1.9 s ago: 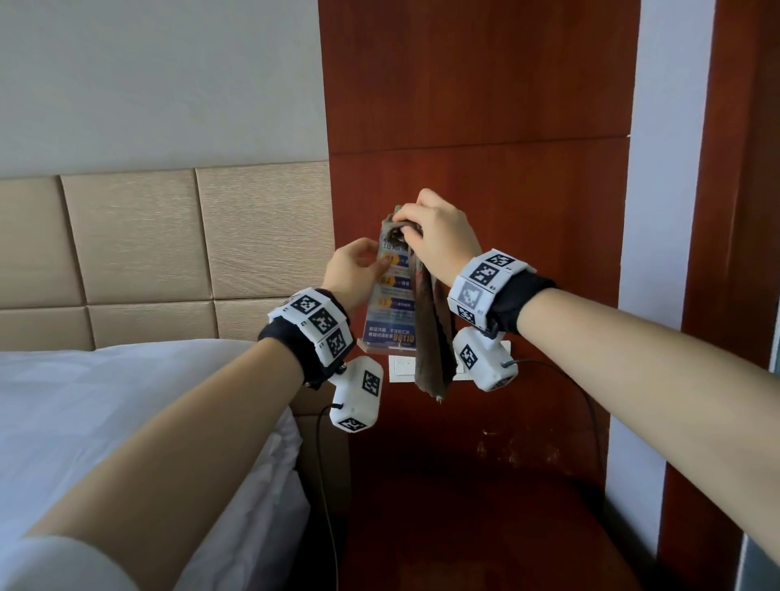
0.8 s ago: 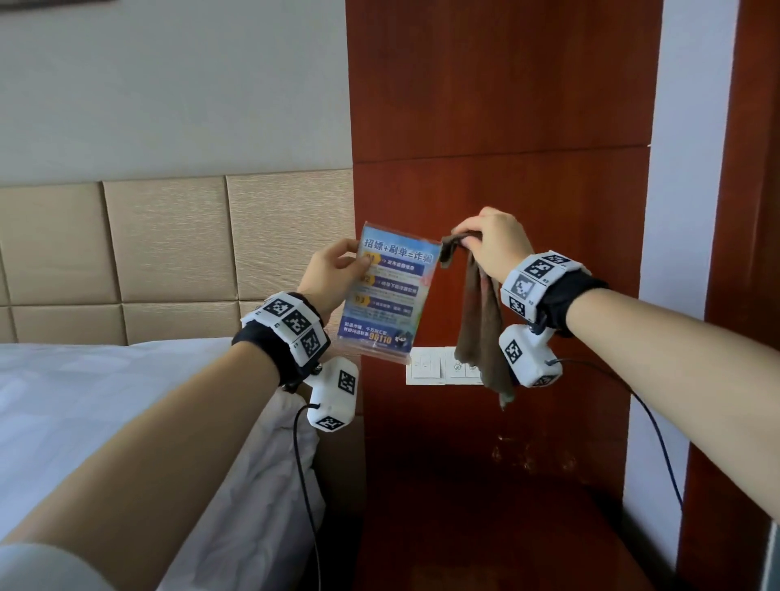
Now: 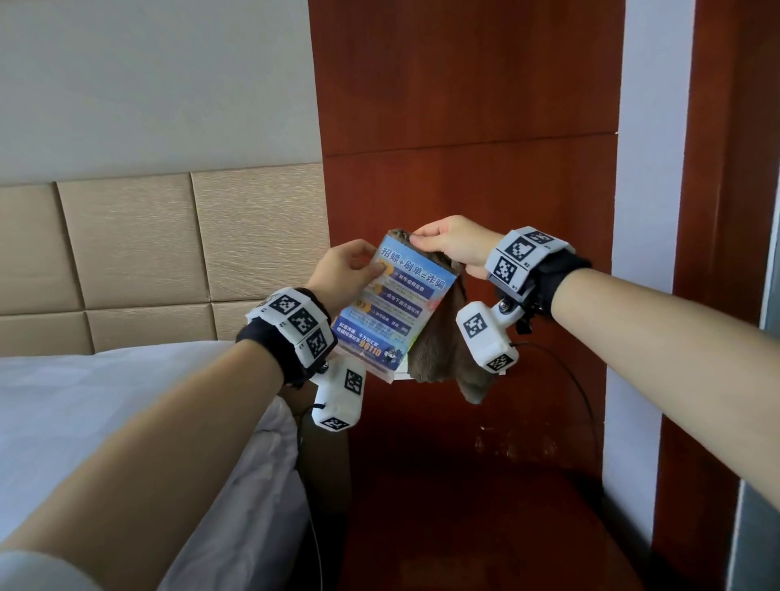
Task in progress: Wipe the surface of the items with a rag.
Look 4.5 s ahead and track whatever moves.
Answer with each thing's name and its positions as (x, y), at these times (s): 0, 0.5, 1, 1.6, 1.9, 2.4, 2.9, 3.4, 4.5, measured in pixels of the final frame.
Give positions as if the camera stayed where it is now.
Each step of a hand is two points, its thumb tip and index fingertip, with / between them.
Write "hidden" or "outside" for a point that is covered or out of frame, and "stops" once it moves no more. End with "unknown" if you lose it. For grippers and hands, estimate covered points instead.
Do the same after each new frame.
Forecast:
acrylic sign stand with printed card: (392, 306) (394, 305) (382, 304) (387, 300) (395, 307) (392, 303) (375, 290) (392, 311) (387, 310)
left hand: (385, 261)/(384, 261) (386, 260)/(385, 262) (368, 262)/(367, 264) (369, 266)/(367, 270) (407, 292)/(373, 277) (430, 310)/(355, 254) (416, 306)/(346, 241) (409, 333)/(390, 261) (373, 300)/(377, 294)
right hand: (406, 239)/(400, 246) (416, 247)/(411, 251) (425, 247)/(419, 247) (423, 260)/(423, 265) (416, 260)/(423, 270) (408, 256)/(419, 266) (420, 245)/(424, 245) (407, 254)/(393, 247) (429, 245)/(439, 225)

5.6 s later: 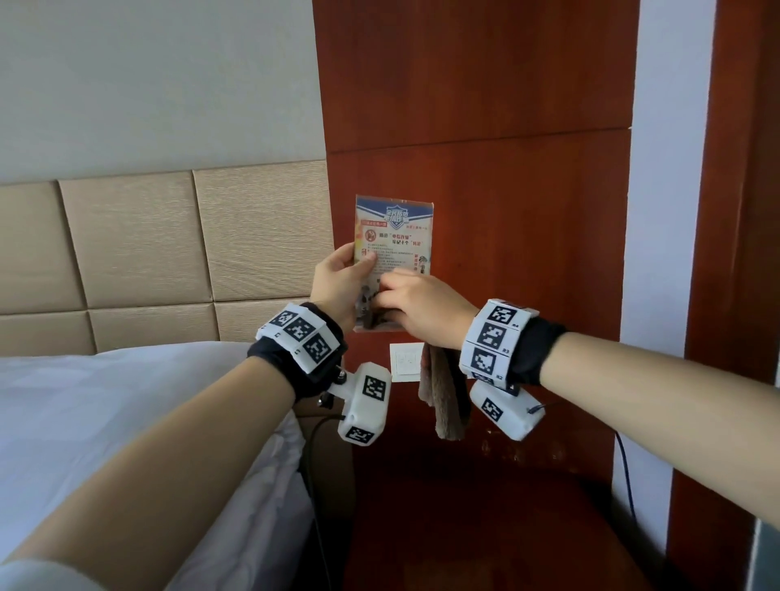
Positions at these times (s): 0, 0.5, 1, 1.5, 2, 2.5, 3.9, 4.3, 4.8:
brown rag: (442, 380) (447, 401) (404, 398) (457, 333) (433, 391) (419, 340) (420, 381) (428, 352) (424, 370)
acrylic sign stand with printed card: (394, 262) (379, 270) (387, 269) (385, 281) (380, 276) (376, 298) (363, 271) (369, 280) (364, 282)
left hand: (375, 258)/(380, 248) (360, 264)/(367, 253) (369, 264)/(374, 254) (364, 274)/(372, 263) (359, 267)/(369, 260) (367, 283)/(382, 281) (338, 258)/(352, 252) (341, 266)/(357, 260) (339, 269)/(353, 261)
right hand: (386, 311)/(374, 307) (425, 321)/(412, 323) (399, 334)/(385, 333) (434, 256)/(428, 254) (400, 314)/(400, 323) (397, 237)/(393, 239) (416, 308)/(405, 308) (415, 263)/(408, 268) (418, 298)/(410, 298)

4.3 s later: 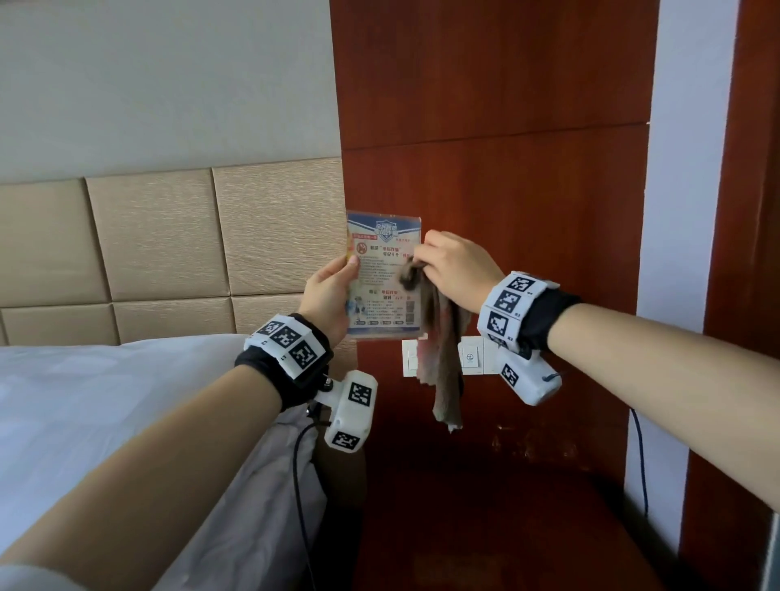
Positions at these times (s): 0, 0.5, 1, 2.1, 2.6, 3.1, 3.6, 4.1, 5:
brown rag: (441, 345) (437, 363) (368, 362) outside outside outside outside outside (84, 568)
acrylic sign stand with printed card: (384, 274) (380, 276) (298, 301) hidden outside outside outside stops
left hand: (357, 261)/(373, 254) (354, 264)/(368, 256) (270, 284)/(285, 279) outside outside outside outside outside outside
right hand: (429, 258)/(422, 262) (431, 292)/(424, 293) (351, 276)/(344, 274) outside outside outside outside outside (46, 409)/(39, 398)

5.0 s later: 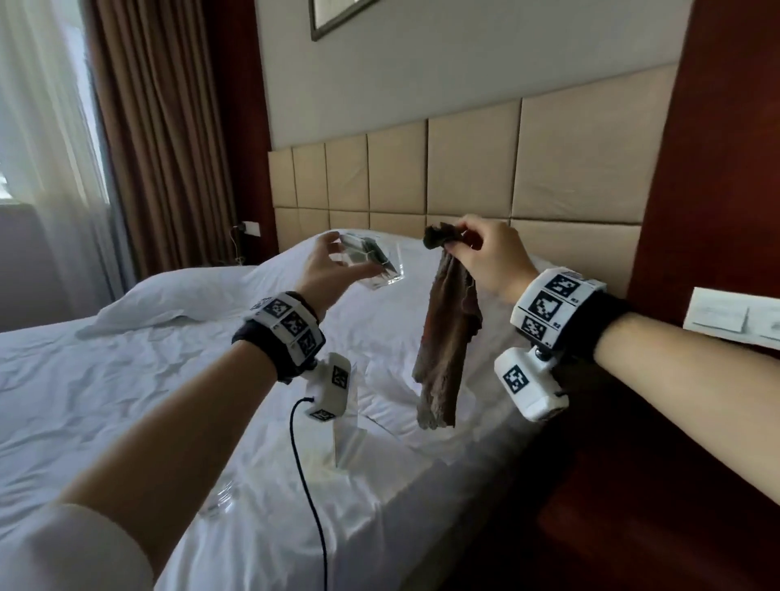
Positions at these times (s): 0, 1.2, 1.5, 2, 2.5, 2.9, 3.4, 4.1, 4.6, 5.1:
brown rag: (447, 327) (736, 299) (740, 317) (748, 306) (737, 311) (769, 309) (765, 318) (746, 312) (736, 301) (777, 302)
clear holder with green packets: (372, 258) (715, 215) (716, 216) (723, 215) (712, 213) (721, 219) (738, 214) (743, 213) (726, 209) (733, 210)
left hand: (379, 267)/(342, 236) (700, 231)/(691, 198) (717, 225)/(695, 200) (699, 227)/(711, 201) (725, 226)/(719, 212) (708, 233)/(700, 220) (728, 230)/(725, 214) (744, 229)/(744, 227) (708, 223)/(728, 213) (717, 226)/(740, 210)
right hand: (446, 241)/(442, 236) (749, 206)/(747, 203) (762, 213)/(758, 209) (765, 217)/(763, 211) (767, 208)/(765, 207) (778, 211)/(777, 210) outside outside (764, 200)/(763, 196) outside

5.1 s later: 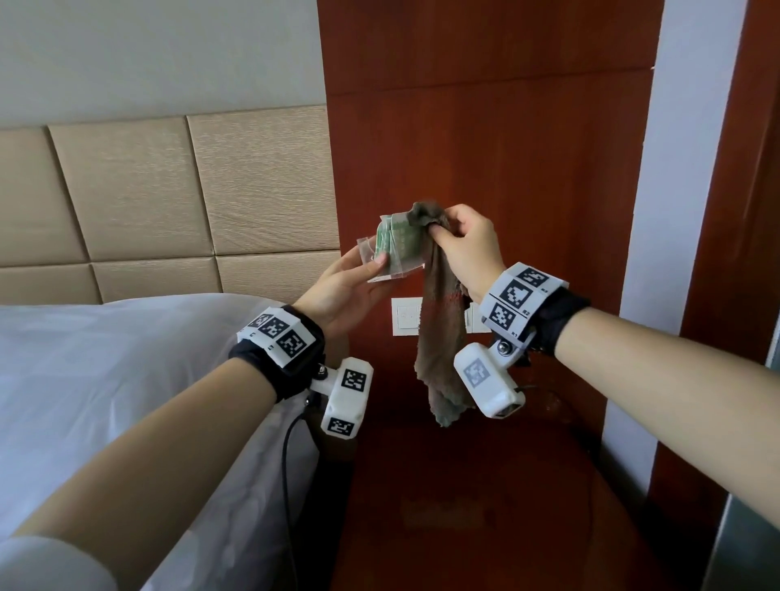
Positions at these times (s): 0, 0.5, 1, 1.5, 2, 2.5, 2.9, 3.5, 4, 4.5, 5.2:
brown rag: (442, 314) (407, 330) (443, 302) (428, 318) (433, 318) (452, 302) (428, 329) (427, 332) (421, 347) (357, 392) outside
clear holder with green packets: (394, 247) (385, 243) (408, 241) (387, 230) (387, 226) (390, 232) (389, 222) (400, 220) (384, 239) (258, 320) outside
left hand: (388, 257)/(400, 240) (390, 248)/(397, 226) (403, 258)/(384, 229) (398, 241)/(378, 233) (396, 243)/(374, 233) (393, 248)/(373, 238) (403, 224)/(378, 237) (415, 228)/(392, 229) (394, 252)/(373, 246) (265, 341)/(235, 321) outside
right hand: (430, 223)/(431, 225) (414, 224)/(413, 220) (434, 220)/(432, 221) (427, 223)/(426, 223) (427, 226)/(425, 224) (438, 222)/(439, 222) (430, 240)/(432, 234) (434, 239)/(442, 238) (414, 264)/(420, 264) (324, 304)/(334, 303) outside

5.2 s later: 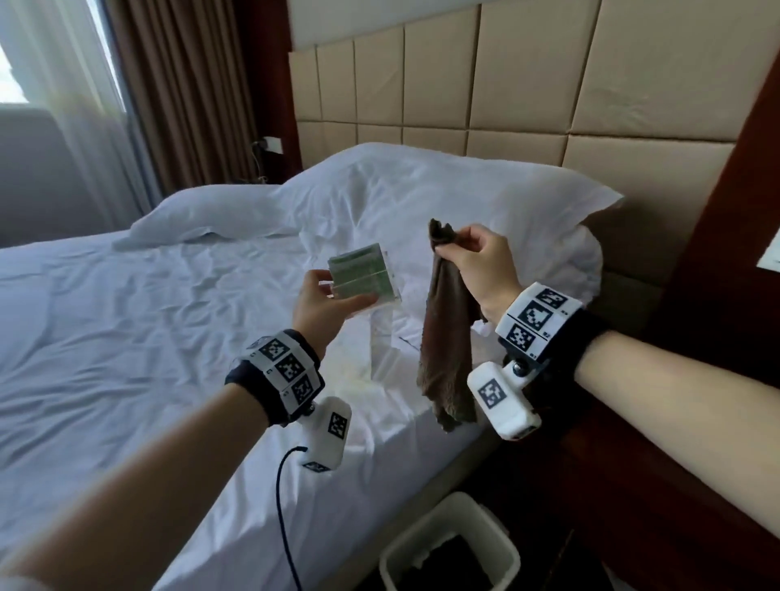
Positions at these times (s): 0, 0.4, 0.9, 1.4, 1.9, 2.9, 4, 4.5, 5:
brown rag: (448, 327) (416, 365) (418, 389) (399, 393) (399, 381) (519, 215) (688, 215) (693, 172) (717, 188)
clear holder with green packets: (362, 277) (344, 355) (328, 377) (329, 380) (329, 380) (329, 380) hidden hidden hidden
clear drinking glass: hidden (253, 380) (253, 380) (253, 380) (248, 375) (486, 147) (688, 99) (686, 75) (716, 75)
left hand: (372, 296)/(342, 278) (356, 376)/(325, 356) (340, 390)/(302, 374) (267, 381)/(216, 368) (271, 378)/(231, 368) (499, 142)/(472, 130) (702, 88)/(694, 78) (732, 53)/(668, 68) (721, 42)/(688, 66)
right hand: (435, 246)/(442, 247) (407, 299)/(413, 301) (402, 333)/(410, 334) (379, 330)/(382, 332) (375, 322)/(380, 326) (531, 113)/(542, 110) (758, 62)/(760, 52) (746, 70)/(740, 63) (777, 66)/outside

